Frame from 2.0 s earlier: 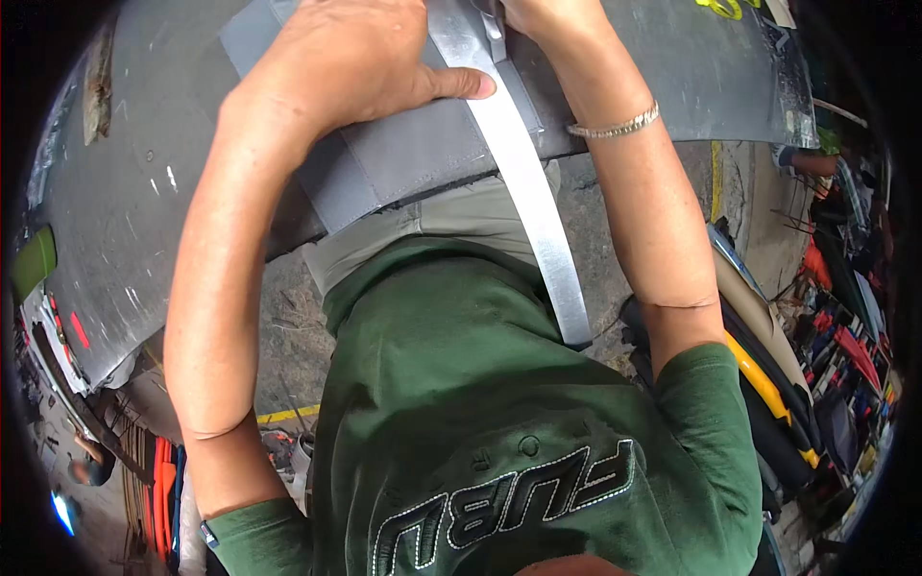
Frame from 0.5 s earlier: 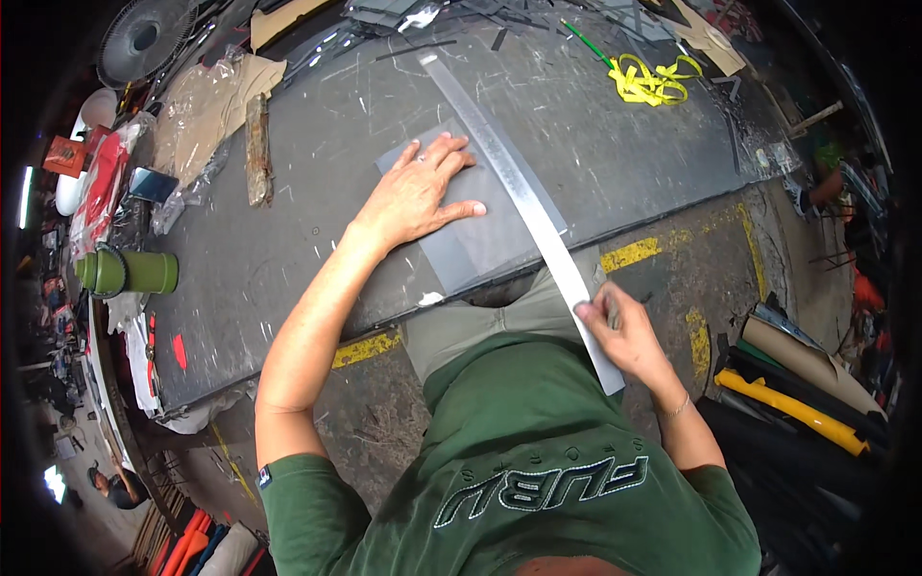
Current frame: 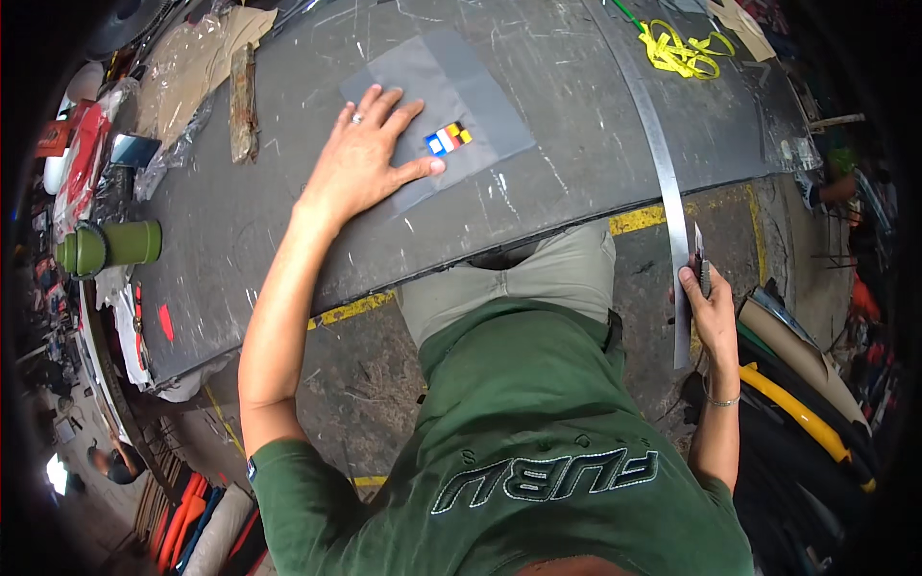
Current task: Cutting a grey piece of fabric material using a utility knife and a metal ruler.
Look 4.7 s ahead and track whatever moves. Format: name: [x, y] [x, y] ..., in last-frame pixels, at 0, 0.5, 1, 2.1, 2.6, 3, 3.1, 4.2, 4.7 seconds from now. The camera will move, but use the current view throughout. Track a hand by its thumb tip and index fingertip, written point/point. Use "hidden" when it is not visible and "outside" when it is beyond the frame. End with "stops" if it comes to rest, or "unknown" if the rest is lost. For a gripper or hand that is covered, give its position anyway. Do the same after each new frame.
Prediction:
long metal ruler: [663, 158] [680, 163] [521, 166] [514, 175] [508, 166] [503, 171] [502, 172] [509, 182] [517, 183]
black and red utility knife: [702, 268] [726, 333] [629, 306] [599, 290] [585, 305] [547, 325] [561, 319] [587, 243] [597, 242]
grey fabric piece with flag patch: [439, 115] [547, 124] stops
left hand: [444, 162]/[424, 105] [457, 141]/[405, 93] [484, 173]/[439, 105] [480, 177]/[447, 102] [461, 143]/[459, 94] [431, 144]/[437, 86] [434, 145]/[438, 89] [487, 158]/[454, 94] [501, 170]/[453, 98]
right hand: [688, 269]/[688, 275] [710, 319]/[706, 318] [604, 296]/[603, 297] [584, 288]/[586, 271] [582, 302]/[583, 279] [583, 330]/[573, 268] [588, 322]/[579, 265] [564, 249]/[556, 247] [571, 250]/[562, 246]

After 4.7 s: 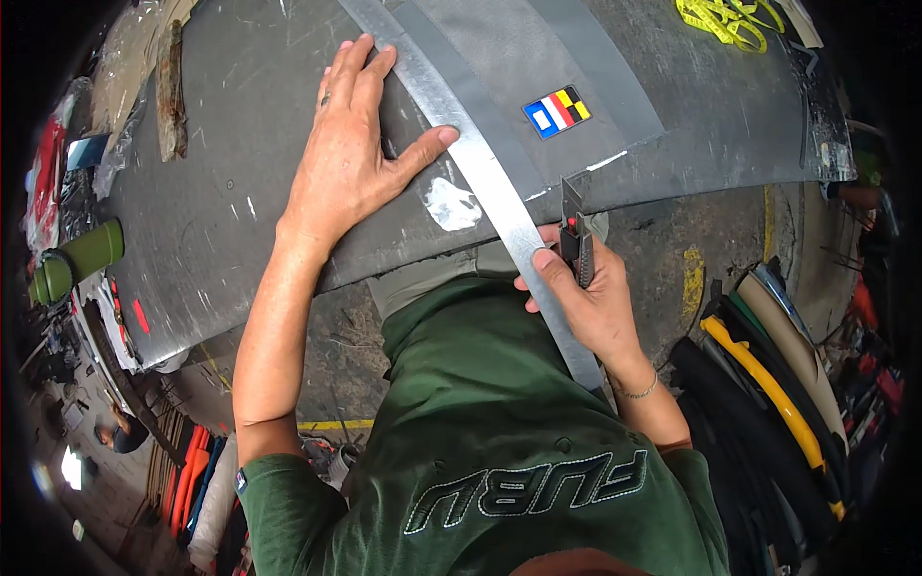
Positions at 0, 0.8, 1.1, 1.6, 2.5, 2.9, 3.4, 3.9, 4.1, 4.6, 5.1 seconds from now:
long metal ruler: [475, 161] [478, 164] [478, 167] [476, 162] [467, 138] [466, 137] [464, 137] [485, 166] [477, 167] stops
black and red utility knife: [576, 239] [581, 236] [583, 238] [584, 240] [587, 243] [587, 243] [590, 245] [578, 219] [569, 214] stops

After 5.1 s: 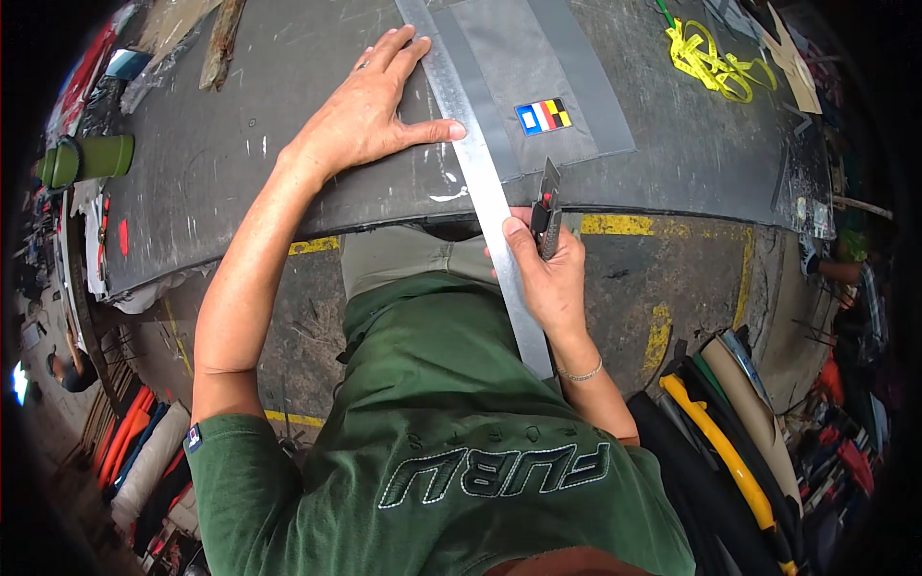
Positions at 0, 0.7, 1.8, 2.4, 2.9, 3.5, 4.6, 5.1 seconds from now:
black and red utility knife: [547, 213] [548, 211] [549, 211] [551, 211] [552, 211] [574, 231] [470, 61] [467, 57]
right hand: [511, 219]/[504, 218] [513, 218]/[504, 215] [513, 221]/[504, 218] [513, 219]/[506, 216] [514, 219]/[505, 216] [543, 242]/[566, 214] [496, 98]/[485, 49] [498, 88]/[481, 45]

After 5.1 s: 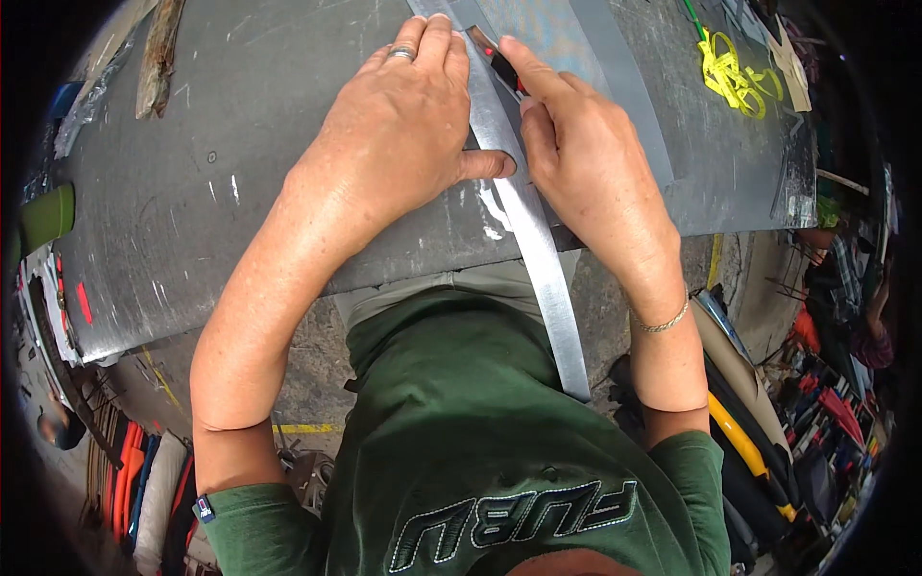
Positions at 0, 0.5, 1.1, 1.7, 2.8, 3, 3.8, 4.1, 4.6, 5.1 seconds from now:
long metal ruler: [510, 173] [517, 183] [521, 191] [523, 200] [517, 197] [517, 198] [519, 201] [515, 200] [521, 204] [506, 174]
black and red utility knife: [500, 63] [512, 88] [560, 205] [645, 241] [535, 115] [533, 120] [530, 125] [526, 140] [521, 128] [669, 81]
left hand: [491, 149]/[451, 34] [513, 161]/[468, 40] [482, 152]/[438, 47] [502, 147]/[453, 34] [497, 149]/[447, 29] [495, 158]/[443, 29] [502, 162]/[450, 32] [488, 162]/[449, 35] [504, 165]/[464, 37] [494, 151]/[449, 26]
right hand: [539, 107]/[517, 49] [552, 136]/[525, 77] [596, 256]/[575, 181] [653, 274]/[674, 219] outside/[508, 7] outside/[500, 26] outside/[497, 29] outside/[480, 5] outside [776, 40]/outside

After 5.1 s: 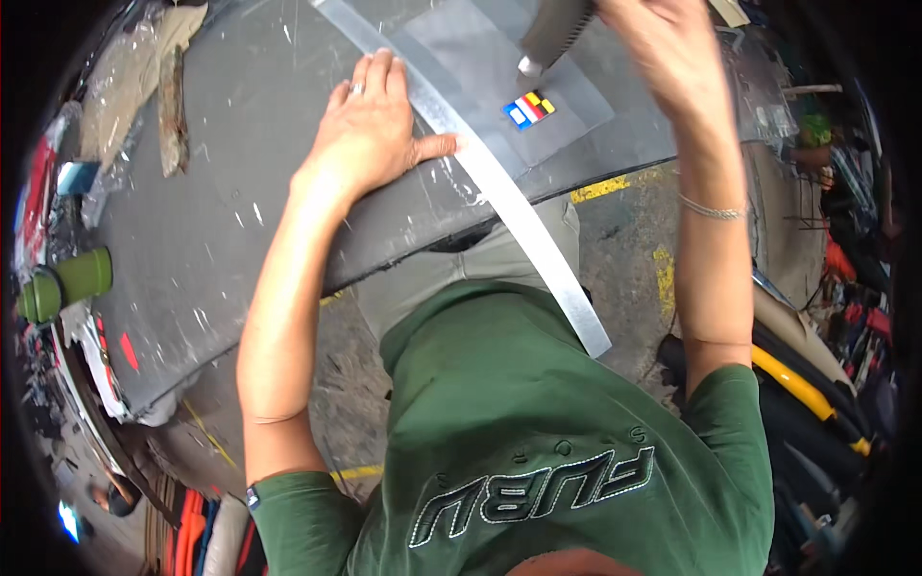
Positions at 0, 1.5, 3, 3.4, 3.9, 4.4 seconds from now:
long metal ruler: [475, 161] [583, 127] [444, 154] [438, 144] [439, 146] hidden
black and red utility knife: [555, 32] [645, 292] [546, 215] [550, 221] [555, 222] hidden
grey fabric piece with flag patch: [493, 84] [463, 77] [490, 76] stops
left hand: [460, 145]/[395, 57] [414, 163]/[391, 90] [429, 147]/[389, 71] [428, 147]/[391, 69] [437, 152]/[391, 71] unknown
right hand: outside [620, 277]/[624, 257] [515, 230]/[507, 227] [515, 236]/[512, 240] [517, 239]/[514, 243] unknown

